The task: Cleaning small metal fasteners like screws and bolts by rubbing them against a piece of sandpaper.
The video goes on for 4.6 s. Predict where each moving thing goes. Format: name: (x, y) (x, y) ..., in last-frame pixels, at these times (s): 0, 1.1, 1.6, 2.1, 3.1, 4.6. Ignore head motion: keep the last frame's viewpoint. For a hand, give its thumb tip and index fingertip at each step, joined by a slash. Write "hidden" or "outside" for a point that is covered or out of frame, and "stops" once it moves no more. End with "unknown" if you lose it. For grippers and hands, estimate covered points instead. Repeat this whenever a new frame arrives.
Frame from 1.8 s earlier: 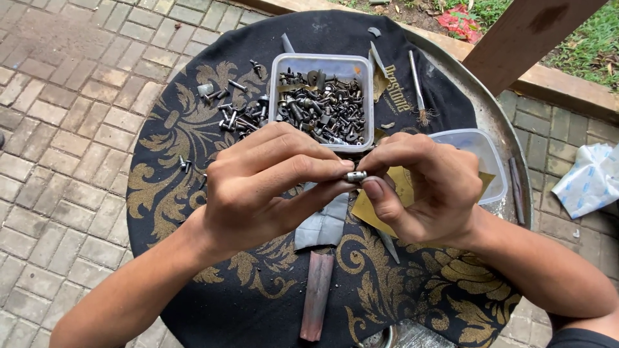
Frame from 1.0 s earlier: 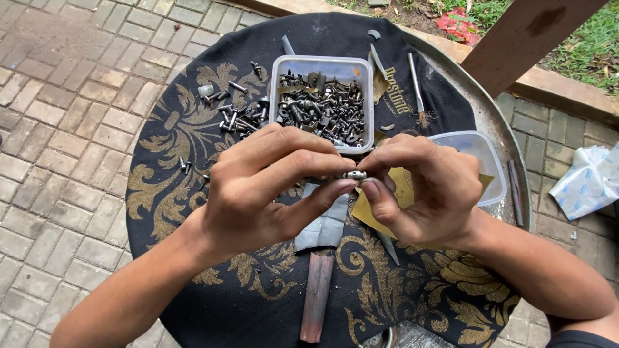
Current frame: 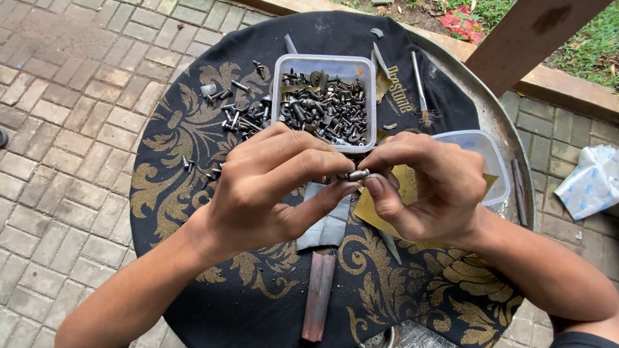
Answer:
small silver metal bolt: (358, 175) (356, 175) (356, 173) (356, 169) (353, 165) (352, 162)
left hand: (354, 185)/(348, 169) (349, 182)/(348, 169) (350, 181)/(350, 167) (345, 174)/(347, 161) (352, 171)/(347, 157) (349, 172)/(347, 155)
right hand: (370, 175)/(367, 160) (366, 181)/(370, 151) (364, 178)/(371, 155) (363, 171)/(362, 158) (359, 166)/(361, 154) (359, 167)/(363, 154)

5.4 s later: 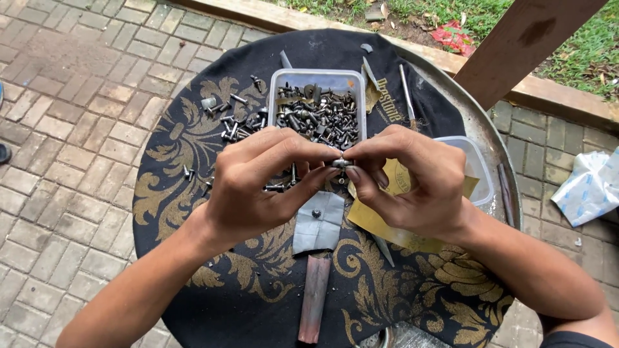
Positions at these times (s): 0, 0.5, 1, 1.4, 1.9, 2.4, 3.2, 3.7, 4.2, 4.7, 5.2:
small silver metal bolt: (341, 163) (342, 166) (344, 170) (340, 163) (324, 173) (324, 146) (336, 159) stops
left hand: (335, 171)/(335, 154) (335, 172)/(336, 155) (338, 174)/(340, 160) (333, 169)/(333, 154) (325, 178)/(314, 171) (326, 146)/(318, 142) (333, 165)/(331, 153) (334, 163)/(331, 152) stops
right hand: (348, 167)/(350, 154) (347, 170)/(350, 161) (359, 172)/(348, 160) (351, 163)/(347, 155) (356, 247)/(351, 222) (333, 213)/(337, 210) (342, 160)/(348, 157) stops

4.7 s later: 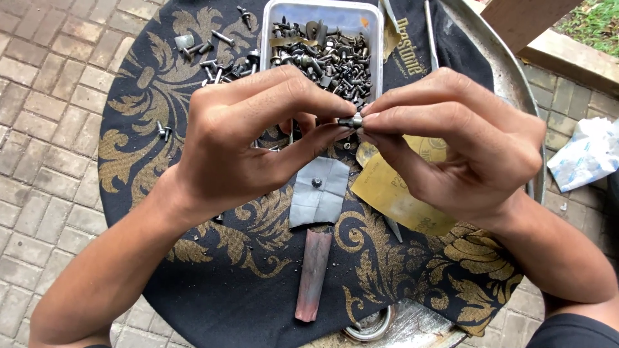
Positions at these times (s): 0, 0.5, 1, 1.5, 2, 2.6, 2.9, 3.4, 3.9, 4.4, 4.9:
small silver metal bolt: (352, 121) (352, 123) (354, 123) (356, 125) (356, 125) (353, 127) (356, 128) (358, 136) (357, 140) (355, 145) (355, 146)
left hand: (349, 125)/(350, 112) (348, 125)/(353, 112) (354, 131)/(351, 116) (353, 132)/(353, 117) (355, 132)/(352, 117) (354, 136)/(350, 122) (357, 136)/(353, 123) (352, 139)/(351, 142) (346, 137)/(349, 157) (345, 137)/(353, 166) (346, 139)/(349, 167)
right hand: (366, 123)/(371, 118) (364, 124)/(369, 120) (369, 126)/(370, 121) (374, 126)/(374, 129) (369, 126)/(376, 128) (372, 133)/(369, 132) (373, 137)/(374, 136) (375, 138)/(376, 143) (378, 140)/(377, 150) (379, 153)/(376, 157) (382, 147)/(373, 158)

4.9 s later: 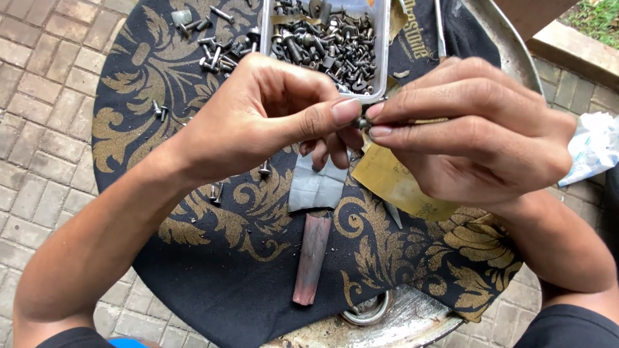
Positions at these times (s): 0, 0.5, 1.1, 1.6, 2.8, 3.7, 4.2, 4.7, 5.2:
small silver metal bolt: (363, 123) (363, 110) (366, 101) (369, 108) (363, 94) (359, 99) stops
left hand: (354, 115)/(355, 146) (354, 107)/(358, 111) (361, 114)/(360, 105) (359, 118)/(363, 122) (361, 111)/(365, 84) (359, 119)/(361, 90) (356, 114)/(359, 86) stops
right hand: (391, 125)/(380, 136) (382, 110)/(384, 123) (376, 104)/(391, 107) (381, 106)/(386, 112) (386, 91)/(386, 85) (372, 100)/(379, 92) (374, 101)/(377, 97) (371, 100)/(378, 91) (369, 104)/(379, 87)

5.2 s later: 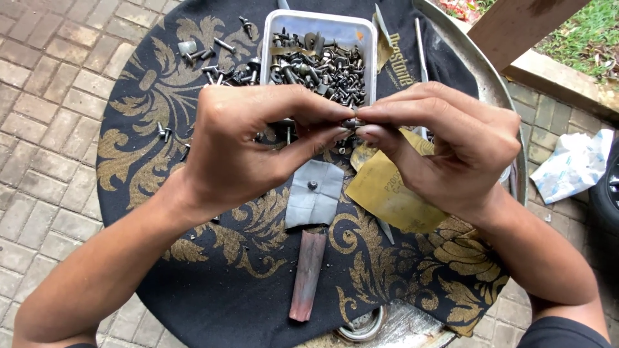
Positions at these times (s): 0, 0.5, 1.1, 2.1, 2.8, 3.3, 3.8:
small silver metal bolt: (351, 124) (356, 131) (357, 132) (357, 133) stops
left hand: (348, 131)/(348, 111) (350, 138)/(350, 121) (347, 138)/(350, 121) (351, 141)/(351, 122) (351, 139)/(351, 121) (352, 142)/(353, 124) (353, 146)/(352, 124)
right hand: (358, 126)/(366, 112) (372, 126)/(366, 134) (374, 136)/(363, 125) (363, 135)/(363, 125) (369, 136)/(363, 125) (372, 136)/(364, 125) (379, 143)/(365, 132)

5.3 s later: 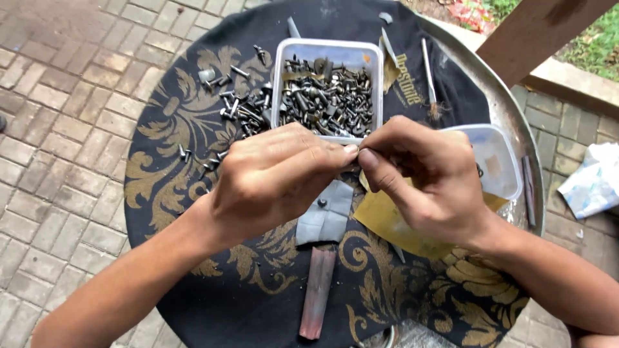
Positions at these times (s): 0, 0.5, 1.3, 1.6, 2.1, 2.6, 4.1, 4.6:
small silver metal bolt: hidden (360, 154) (359, 163) (356, 154) (351, 140) (349, 153) (350, 152) hidden
left hand: (349, 167)/(348, 160) (351, 158)/(356, 160) (346, 168)/(346, 162) (359, 155)/(351, 156) (342, 140)/(341, 140) (341, 152)/(333, 157) (346, 165)/(353, 164) (330, 166)/(310, 171)
right hand: (361, 158)/(356, 163) (365, 164)/(369, 165) (361, 166)/(365, 165) (358, 165)/(365, 164) (357, 146)/(361, 135) (363, 149)/(355, 150) (356, 161)/(363, 128) (345, 169)/(342, 150)

